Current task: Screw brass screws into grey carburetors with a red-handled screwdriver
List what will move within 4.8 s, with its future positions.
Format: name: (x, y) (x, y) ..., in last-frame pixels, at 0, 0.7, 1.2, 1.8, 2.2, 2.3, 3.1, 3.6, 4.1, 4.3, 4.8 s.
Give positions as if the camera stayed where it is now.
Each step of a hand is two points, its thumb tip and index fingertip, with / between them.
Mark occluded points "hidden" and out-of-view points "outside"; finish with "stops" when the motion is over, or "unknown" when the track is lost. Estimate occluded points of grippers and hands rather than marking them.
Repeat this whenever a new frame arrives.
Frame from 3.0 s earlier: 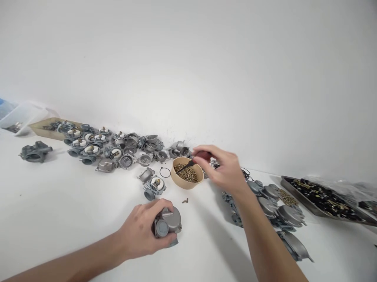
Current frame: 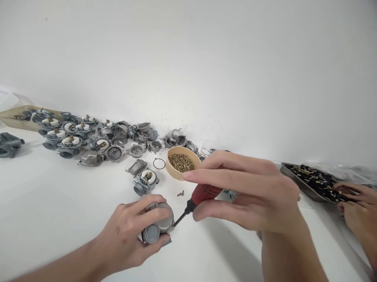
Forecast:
red-handled screwdriver: (199, 197) (197, 199) (196, 206) (192, 197) (192, 193) (193, 190) (189, 201) (184, 201) (183, 209) (185, 211) (187, 208)
left hand: (163, 230)/(170, 216) (158, 250)/(171, 215) (151, 241)/(171, 214) (157, 250)/(168, 215) (159, 259)/(163, 218) (160, 261)/(161, 217) (156, 231)/(156, 214) (157, 233)/(159, 214) (158, 235)/(155, 218) stops
right hand: (201, 204)/(184, 179) (202, 212)/(185, 184) (201, 207)/(184, 183) (199, 195)/(180, 173) (196, 196)/(184, 175) (194, 196)/(186, 171) (191, 213)/(186, 174) (184, 210)/(173, 178) (183, 224)/(166, 186) (187, 221)/(171, 193) (189, 215)/(167, 188)

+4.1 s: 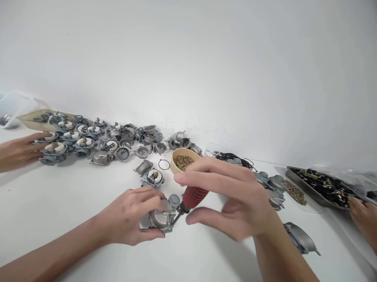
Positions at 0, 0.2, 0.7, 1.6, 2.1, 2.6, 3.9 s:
red-handled screwdriver: (190, 200) (192, 202) (193, 200) (194, 202) (194, 207) (196, 199) (222, 151)
right hand: (190, 213)/(177, 181) (193, 212)/(181, 186) (195, 207)/(177, 183) (196, 206)/(180, 181) (187, 222)/(179, 197) (196, 208)/(183, 196) (216, 156)/(226, 153)

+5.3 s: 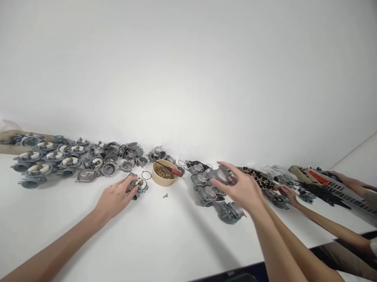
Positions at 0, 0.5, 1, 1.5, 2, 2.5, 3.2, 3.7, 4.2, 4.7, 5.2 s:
grey carburetor with cover: (223, 177) (230, 185) (235, 190) (233, 188) stops
grey carburetor with white float: (138, 187) (138, 187) (138, 187) (142, 191) (144, 191) (149, 197) stops
grey carburetor bowl cover: (131, 175) (131, 175) (131, 175) (131, 175) (131, 175) (131, 175) (132, 172) (145, 176) (156, 185) (151, 193) (150, 194)
left hand: (135, 186)/(136, 183) (137, 186)/(134, 183) (138, 188)/(133, 188) (141, 192)/(138, 191) (140, 194)/(138, 191) (142, 190)/(135, 190) (132, 172)/(128, 177) (149, 186)/(139, 189) (149, 197)/(144, 194) (148, 205)/(152, 184) (146, 197)/(150, 182)

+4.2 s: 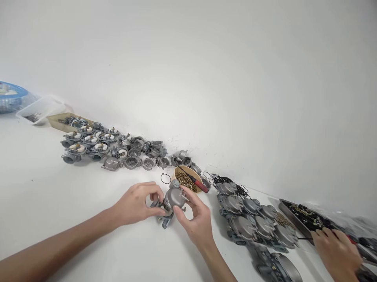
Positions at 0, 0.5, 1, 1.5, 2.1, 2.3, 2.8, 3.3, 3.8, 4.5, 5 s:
grey carburetor bowl cover: (174, 197) (167, 205) stops
brass screw: (181, 212) (181, 212) (180, 212) (184, 225) (186, 225) (187, 226) (184, 229) (175, 252) (160, 197) (158, 204) (157, 203)
brass screw: (184, 208) (183, 210) (183, 211) (185, 221) (187, 221) (185, 223) (185, 228) (179, 250) (189, 202) (176, 207) (175, 209)
left hand: (164, 211)/(159, 204) (162, 220)/(171, 195) (162, 210)/(169, 192) (162, 206)/(167, 201) (161, 203)/(166, 203) (161, 202)/(166, 204) (161, 213)/(167, 217) (176, 251)/(181, 252) (160, 200)/(163, 197) (156, 203)/(160, 206) (154, 202)/(159, 207)
right hand: (175, 206)/(179, 186) (181, 202)/(178, 191) (184, 210)/(181, 215) (184, 218)/(184, 222) (190, 222)/(186, 225) (190, 226)/(185, 228) (189, 232)/(184, 235) (174, 257)/(172, 251) (188, 203)/(190, 203) (176, 208)/(176, 206) (176, 209)/(177, 209)

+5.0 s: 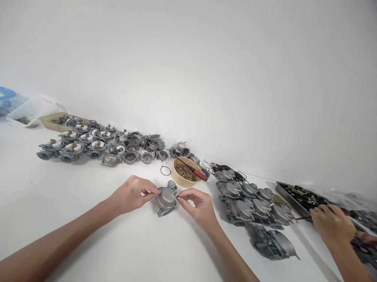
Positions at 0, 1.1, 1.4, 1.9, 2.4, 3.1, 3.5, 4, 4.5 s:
red-handled screwdriver: (196, 172) (196, 171) (200, 168) (207, 168) (195, 169) (192, 164) stops
brass screw: (177, 197) hidden hidden (174, 208) stops
left hand: (155, 192)/(160, 197) (166, 213)/(172, 189) (166, 213)/(171, 190) (161, 213)/(170, 192) stops
right hand: (177, 197)/(178, 198) (201, 173)/(203, 165) (203, 170)/(201, 170) (220, 166)/(212, 168) (207, 170)/(200, 171) (191, 182)/(190, 162) (191, 181)/(188, 158) (191, 184)/(194, 159) (192, 180)/(189, 160)

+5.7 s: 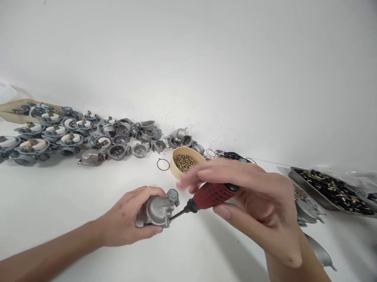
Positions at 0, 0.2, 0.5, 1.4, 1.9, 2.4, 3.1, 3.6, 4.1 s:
red-handled screwdriver: (201, 200) (200, 200) (198, 195) (207, 188) (199, 194) (201, 198) (197, 190) (201, 192) (205, 191)
left hand: (158, 223)/(165, 198) (158, 224)/(165, 198) (158, 224)/(165, 198) (157, 223)/(161, 205) (158, 230)/(162, 203) (159, 230)/(161, 203) (165, 227)/(168, 198) (164, 229)/(169, 200) (164, 230)/(169, 200)
right hand: (206, 203)/(194, 173) (198, 215)/(196, 182) (191, 203)/(194, 173) (199, 189)/(204, 160) (200, 203)/(201, 169) (199, 199)/(191, 167) (201, 191)/(193, 164) (198, 200)/(193, 170) (196, 199)/(197, 169)

